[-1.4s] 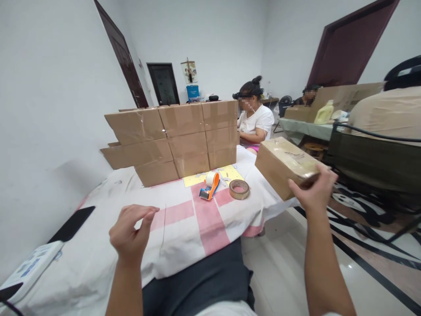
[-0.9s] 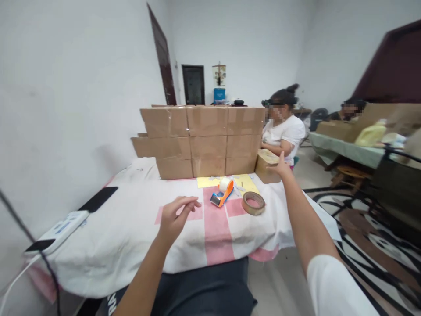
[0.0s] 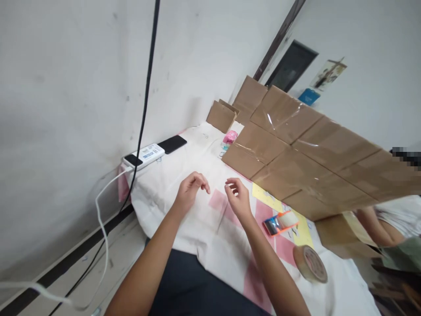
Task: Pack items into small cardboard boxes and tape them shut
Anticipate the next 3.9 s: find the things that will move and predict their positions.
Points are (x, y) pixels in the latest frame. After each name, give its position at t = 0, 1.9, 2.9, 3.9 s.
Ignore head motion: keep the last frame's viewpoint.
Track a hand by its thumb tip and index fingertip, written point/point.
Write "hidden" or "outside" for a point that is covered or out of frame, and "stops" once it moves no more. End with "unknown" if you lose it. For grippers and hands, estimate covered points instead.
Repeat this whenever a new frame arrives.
small cardboard box with notched flaps: (222, 116) (212, 115) (208, 119) (209, 117)
pink and white wipes packs: (230, 140) (230, 140) (228, 134) (220, 129)
left hand: (203, 178)/(205, 188) (207, 145)/(210, 147) (204, 135)/(205, 137) (199, 123)/(196, 122)
right hand: (227, 186)/(227, 182) (235, 108)/(230, 111) (219, 134)/(227, 131) (217, 137)/(223, 133)

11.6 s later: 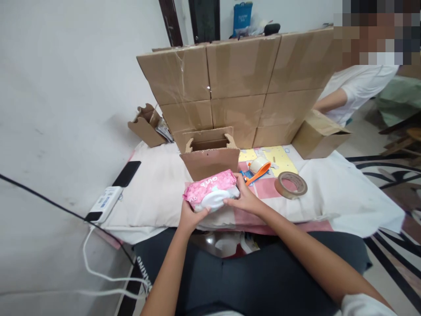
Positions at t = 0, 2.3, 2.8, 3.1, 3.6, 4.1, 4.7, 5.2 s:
small cardboard box with notched flaps: (210, 156) (219, 160) (214, 163) (215, 163) (212, 163) (213, 164) (212, 164) (217, 166)
pink and white wipes packs: (211, 191) (218, 156) (212, 160) (218, 161) (216, 161) (217, 162) (218, 162) hidden
left hand: (210, 206)/(196, 187) (221, 159)/(208, 158) (198, 158)/(192, 160) (213, 165)/(222, 159) (213, 164)/(217, 160) (214, 167)/(213, 163) (214, 166)/(218, 161) unknown
right hand: (223, 200)/(228, 177) (247, 176)/(236, 162) (244, 172)/(234, 161) stops

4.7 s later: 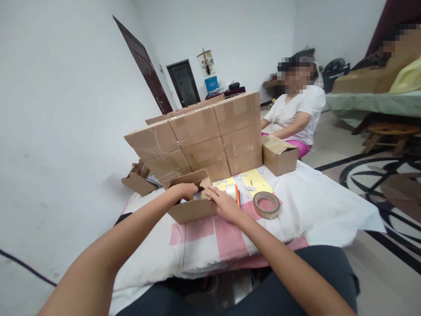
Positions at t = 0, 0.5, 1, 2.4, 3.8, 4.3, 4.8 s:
small cardboard box with notched flaps: (191, 200) (192, 201) (194, 201) (193, 203) (197, 212) (199, 211) (193, 213)
orange and blue tape dispenser: (233, 194) (233, 194) (233, 194) (233, 194) (232, 203) (237, 199) (236, 194)
right hand: (214, 202)/(204, 193) (214, 201)/(204, 192) (215, 202)/(204, 194) (212, 191)/(207, 172) (227, 196)/(229, 195) (233, 186)/(235, 189) (234, 179)/(231, 182)

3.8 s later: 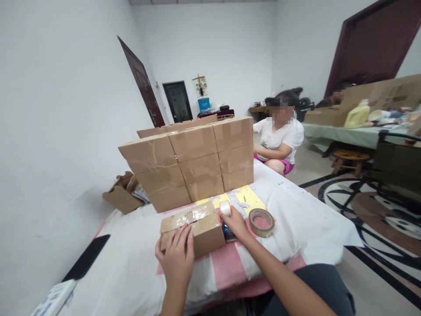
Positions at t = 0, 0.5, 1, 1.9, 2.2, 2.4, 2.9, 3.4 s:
orange and blue tape dispenser: (228, 220) (233, 216) (235, 210) (244, 205) (248, 204) (247, 205) (248, 204) (240, 207)
left hand: (189, 235)/(191, 226) (191, 224)/(191, 221) (229, 221)/(228, 216) (246, 228)/(250, 231) (251, 233)/(252, 251) (250, 235)/(249, 252) (250, 234)/(249, 244) (243, 241)/(233, 237)
right hand: (222, 213)/(224, 212) (230, 202)/(232, 206) (234, 195)/(230, 198) (254, 187)/(249, 198) (254, 185)/(252, 196) (247, 189)/(246, 194) (248, 190)/(244, 188) (241, 199)/(240, 195)

